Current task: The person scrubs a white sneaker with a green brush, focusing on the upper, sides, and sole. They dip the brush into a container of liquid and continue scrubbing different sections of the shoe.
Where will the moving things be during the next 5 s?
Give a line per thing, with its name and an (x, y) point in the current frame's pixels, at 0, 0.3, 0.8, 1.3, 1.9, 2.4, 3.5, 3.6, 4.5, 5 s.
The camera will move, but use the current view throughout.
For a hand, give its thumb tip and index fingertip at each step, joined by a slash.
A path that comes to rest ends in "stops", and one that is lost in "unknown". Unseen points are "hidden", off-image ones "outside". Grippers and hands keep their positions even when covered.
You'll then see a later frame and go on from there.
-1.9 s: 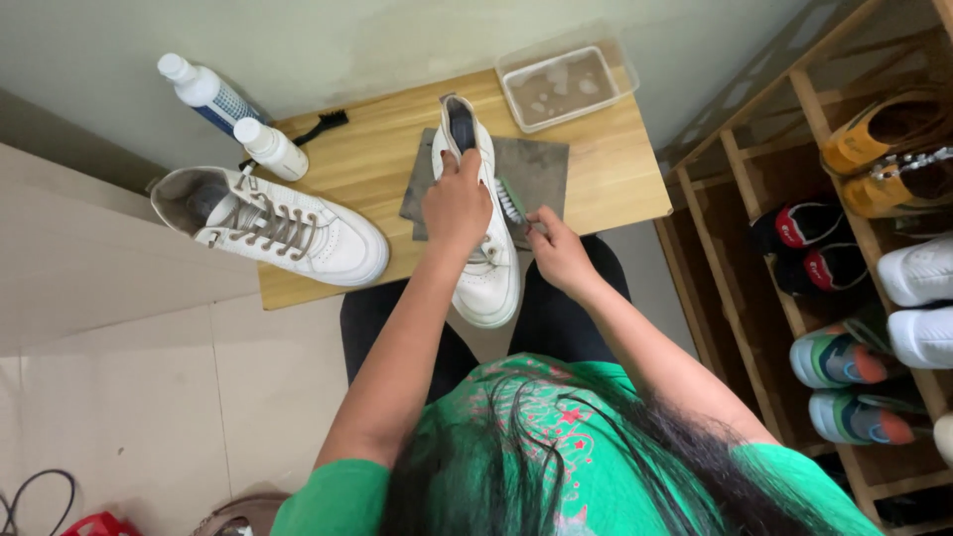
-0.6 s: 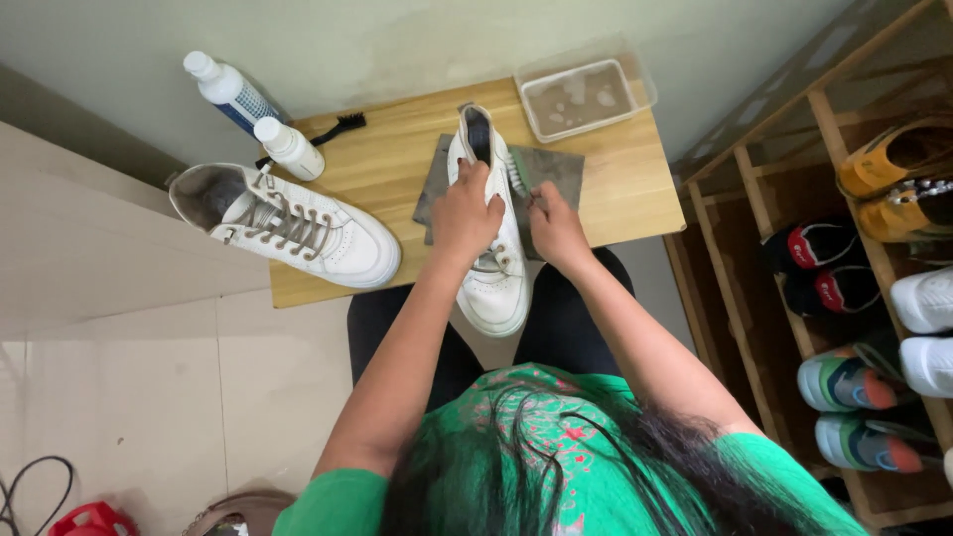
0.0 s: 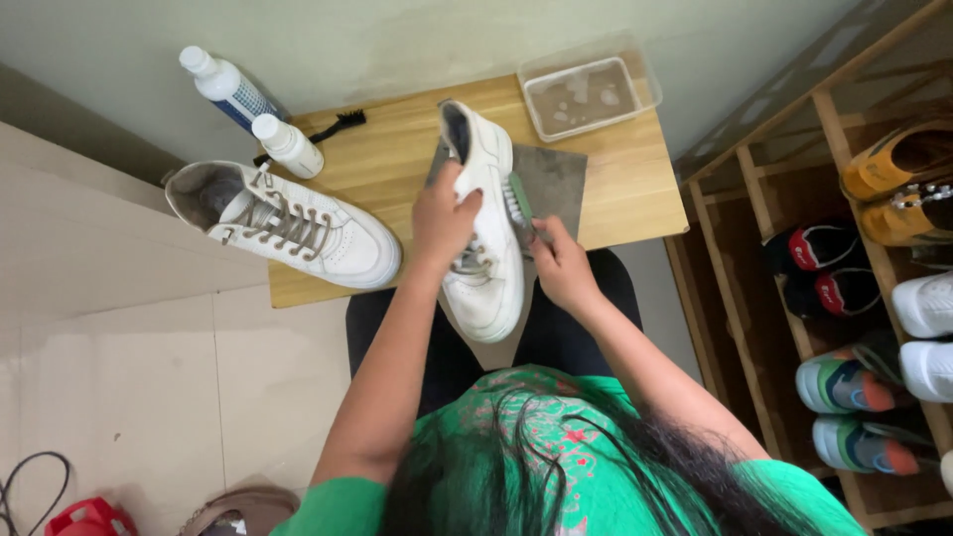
green scrub brush: (520, 204) (513, 189) (513, 196) (514, 179) (517, 232) (508, 219) (509, 161) (506, 195) (509, 195) (518, 231)
left hand: (482, 196)/(467, 175) (466, 188)/(454, 179) (470, 189)/(457, 180) (471, 194)/(463, 175) (462, 191)/(455, 180) (460, 188)/(449, 182) (455, 193)/(449, 183) (459, 196)/(451, 185) (460, 196)/(450, 168) (455, 193)/(455, 176)
right hand: (536, 243)/(530, 230) (535, 231)/(522, 210) (547, 230)/(536, 217) (539, 221)/(528, 203) (541, 273)/(530, 259) (540, 260)/(527, 247) (534, 204)/(522, 182) (535, 236)/(521, 222) (535, 232)/(527, 221) (543, 262)/(533, 255)

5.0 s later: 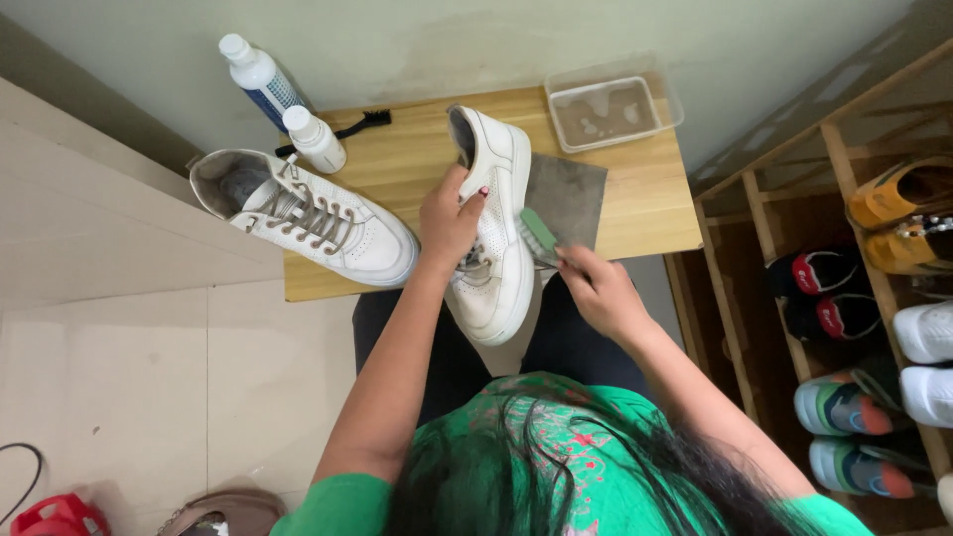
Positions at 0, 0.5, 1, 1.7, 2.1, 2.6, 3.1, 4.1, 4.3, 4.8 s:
green scrub brush: (541, 234) (532, 237) (526, 233) (532, 240) (538, 170) (529, 138) (537, 240) (528, 177) (526, 214) (521, 161)
right hand: (564, 266)/(554, 259) (561, 275)/(551, 262) (553, 269)/(539, 260) (562, 281)/(552, 267) (559, 215)/(551, 194) (551, 178)/(544, 159) (564, 279)/(549, 266) (555, 211)/(543, 196) (554, 257)/(539, 239) (550, 197)/(542, 180)

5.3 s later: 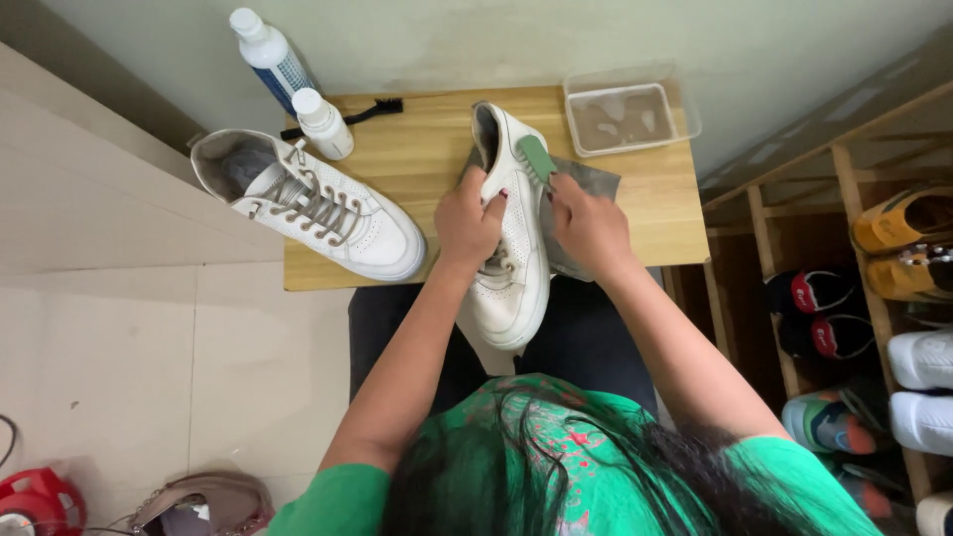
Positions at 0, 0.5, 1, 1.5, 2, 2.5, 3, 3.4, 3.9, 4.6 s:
white sneaker with brown laces: (509, 226) (510, 220) (508, 226) (504, 226) (502, 211) (498, 208) (479, 196) stops
green scrub brush: (538, 159) (542, 168) (551, 220) (554, 241) (561, 162) (554, 197) (526, 204) (516, 253) (504, 273) (511, 244)
left hand: (503, 188)/(488, 191) (503, 187)/(487, 185) (500, 187)/(487, 191) (488, 182)/(483, 190) (505, 173)/(491, 170) (497, 170)/(485, 160) (502, 310)/(446, 268) (487, 301)/(446, 274) (475, 304)/(434, 263) (464, 304)/(416, 267)
right hand: (561, 200)/(554, 187) (562, 210)/(556, 196) (580, 257)/(567, 245) (584, 267)/(574, 252) (586, 188)/(584, 179) (588, 220)/(581, 204) (563, 228)/(554, 218) (554, 275)/(549, 266) (542, 298)/(542, 283) (541, 274)/(548, 273)

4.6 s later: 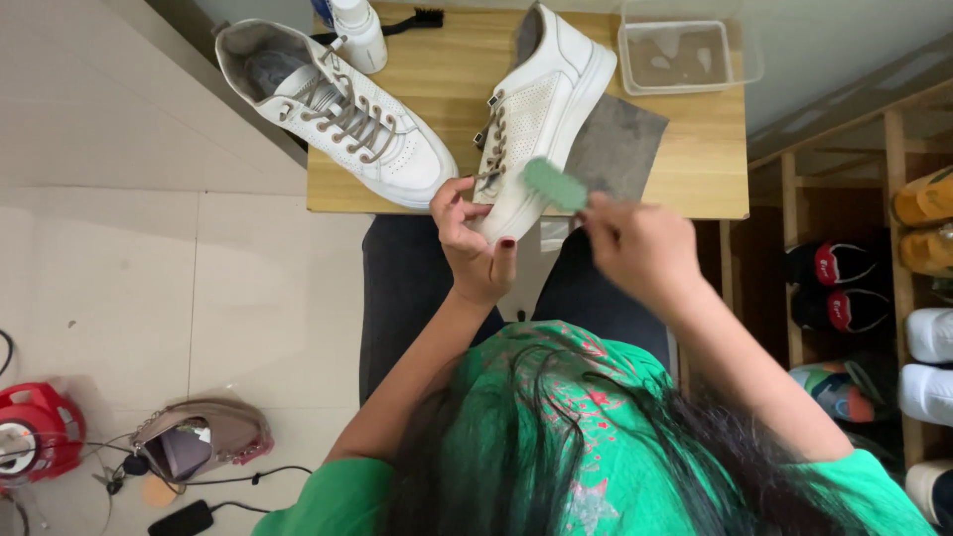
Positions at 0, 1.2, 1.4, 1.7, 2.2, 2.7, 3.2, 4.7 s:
green scrub brush: (558, 186) (531, 215) (548, 181) (537, 206) (557, 169) (570, 165) (537, 212) (547, 162)
left hand: (513, 241)/(465, 196) (489, 226)/(438, 183) (488, 222)/(440, 181) (480, 218)/(434, 180) (481, 217)/(430, 180) (481, 218)/(431, 181) (483, 217)/(433, 181) (483, 187)/(446, 157)
right hand: (588, 221)/(593, 220) (560, 242)/(572, 248) (579, 211)/(601, 238) (568, 232)/(585, 257) (589, 200)/(600, 224) (598, 194)/(614, 225) (563, 234)/(584, 250) (568, 200)/(565, 199)

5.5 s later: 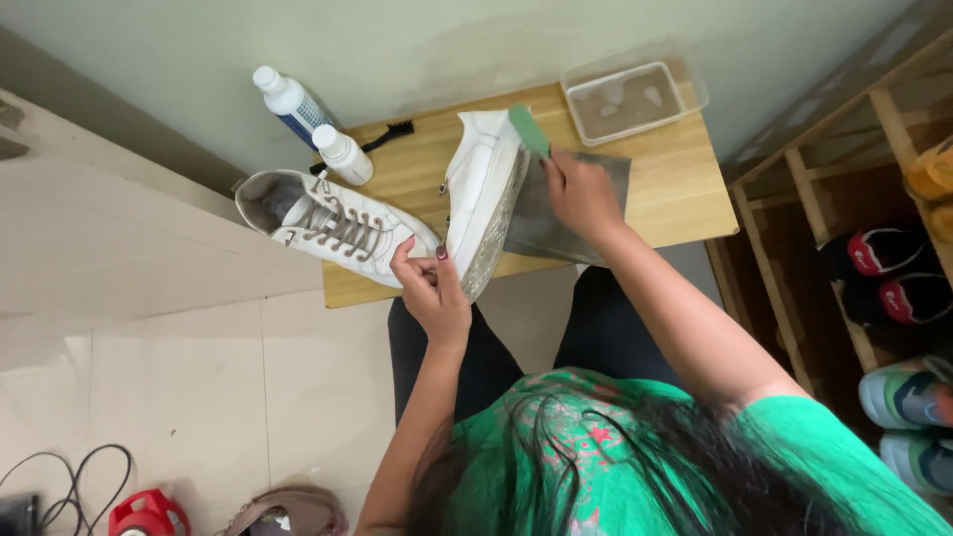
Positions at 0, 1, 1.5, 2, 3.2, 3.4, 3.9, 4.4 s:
white sneaker with brown laces: (482, 197) (481, 196) (490, 199) (486, 208) (486, 213) (483, 209) (492, 215) (493, 225)
green scrub brush: (530, 134) (580, 204) (600, 184) (605, 114) (626, 126) (552, 135) (558, 153) (568, 168)
left hand: (437, 251)/(413, 241) (484, 257)/(433, 228) (497, 263)/(458, 232) (461, 267)/(459, 242) (448, 269)/(456, 246) (446, 266)/(455, 243) (457, 267)/(446, 245) (422, 256)/(434, 248)
right hand: (550, 166)/(549, 165) (595, 233)/(597, 217) (621, 220)/(619, 203) (625, 131)/(627, 130) (641, 158)/(638, 144) (582, 174)/(574, 155) (579, 194)/(574, 168) (585, 208)/(584, 180)

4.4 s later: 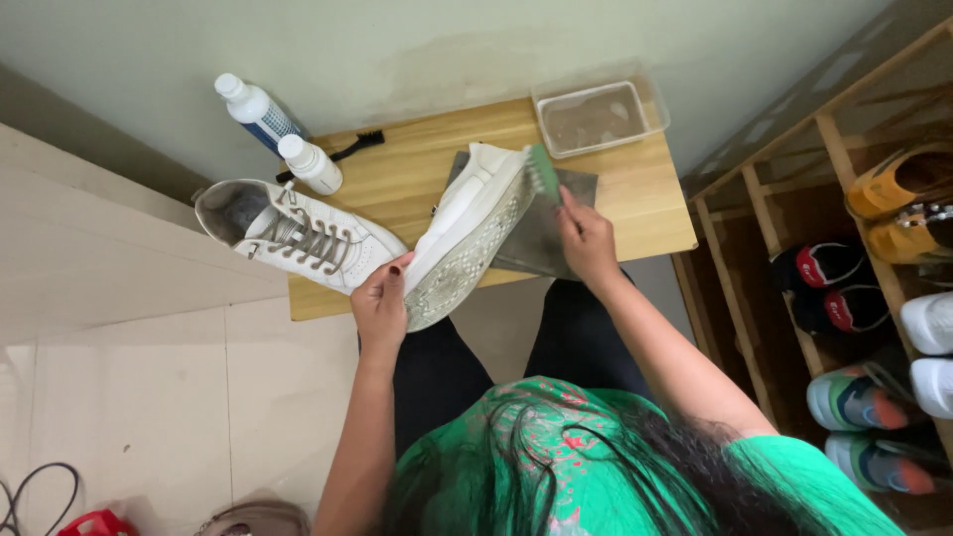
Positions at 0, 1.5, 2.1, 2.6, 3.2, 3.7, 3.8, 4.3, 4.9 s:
white sneaker with brown laces: (469, 234) (461, 233) (459, 234) (461, 234) (460, 230) (450, 234) stops
green scrub brush: (543, 176) (541, 167) (524, 183) (498, 230) (482, 244) (449, 288) (462, 267) (454, 281) (441, 308)
left hand: (396, 266)/(409, 257) (389, 262)/(407, 259) (384, 264)/(404, 260) (387, 269)/(407, 262) (376, 273)/(410, 260) (365, 279)/(411, 258) stops
right hand: (560, 215)/(559, 188) (559, 206)/(555, 183) (547, 223)/(538, 213) (525, 266)/(517, 257) (515, 279)/(509, 276) (483, 321)/(466, 300) (494, 301)/(481, 284) (482, 316)/(467, 294) (479, 332)/(457, 314)

